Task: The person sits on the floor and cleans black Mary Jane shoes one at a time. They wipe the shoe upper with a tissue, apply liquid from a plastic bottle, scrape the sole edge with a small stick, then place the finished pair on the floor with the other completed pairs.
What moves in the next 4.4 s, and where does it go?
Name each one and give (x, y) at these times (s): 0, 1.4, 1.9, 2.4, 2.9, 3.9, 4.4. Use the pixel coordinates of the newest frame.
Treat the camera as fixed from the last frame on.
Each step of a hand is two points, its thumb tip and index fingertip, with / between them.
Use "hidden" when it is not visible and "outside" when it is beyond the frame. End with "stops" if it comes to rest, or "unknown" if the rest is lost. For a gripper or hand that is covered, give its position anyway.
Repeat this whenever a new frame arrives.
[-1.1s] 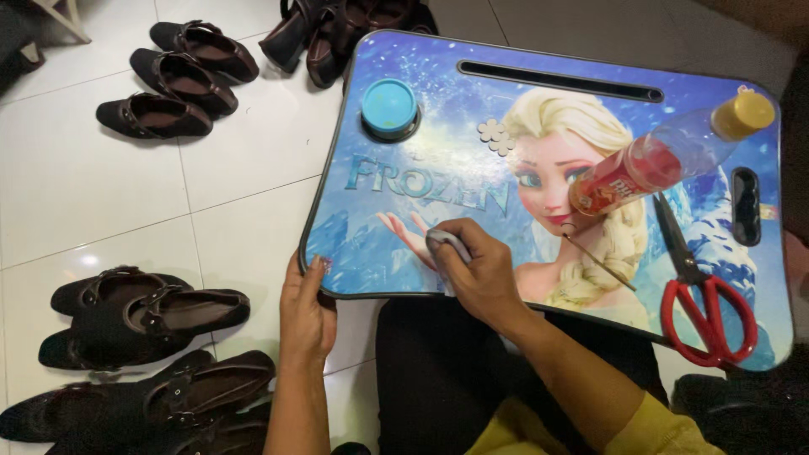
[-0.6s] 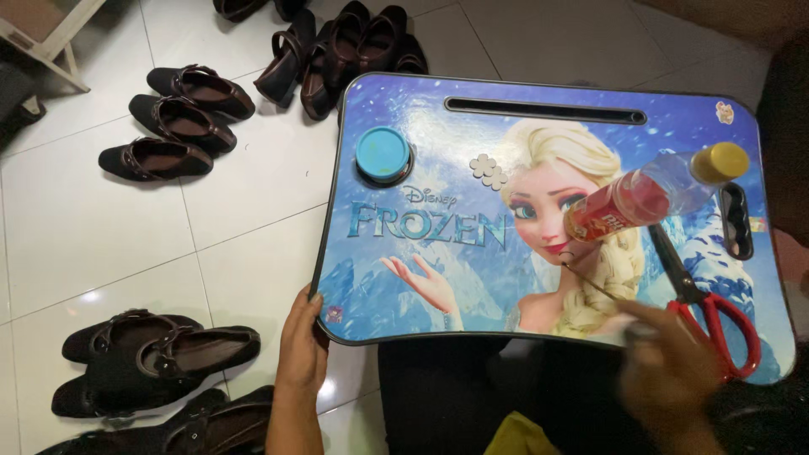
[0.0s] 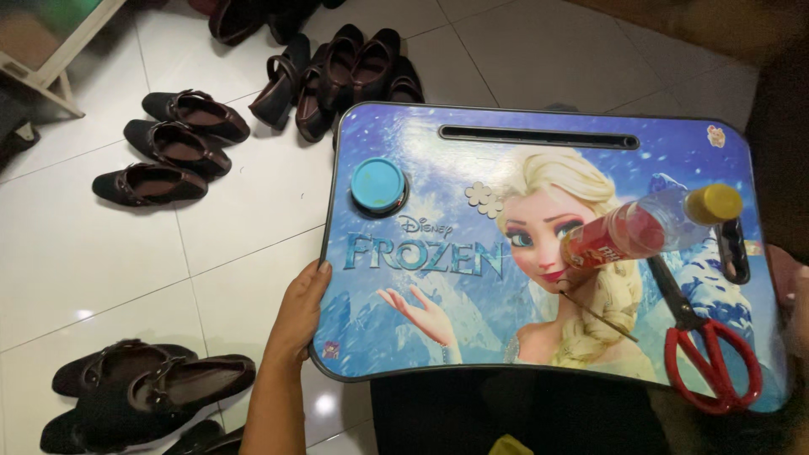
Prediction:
Frozen-print folding lap table: (546, 243) (487, 138) (493, 125) stops
left hand: (327, 266)/(345, 263) (274, 211)/(307, 198) (334, 382)/(310, 356) (292, 340)/(276, 319) (289, 339)/(271, 315) (321, 377)/(297, 346) (204, 165)/(136, 143)
right hand: (767, 281)/(746, 289) (681, 82)/(695, 112) (586, 181)/(613, 178) (499, 261)/(498, 224) (483, 284)/(460, 227) (450, 293)/(435, 247) (472, 310)/(458, 283)

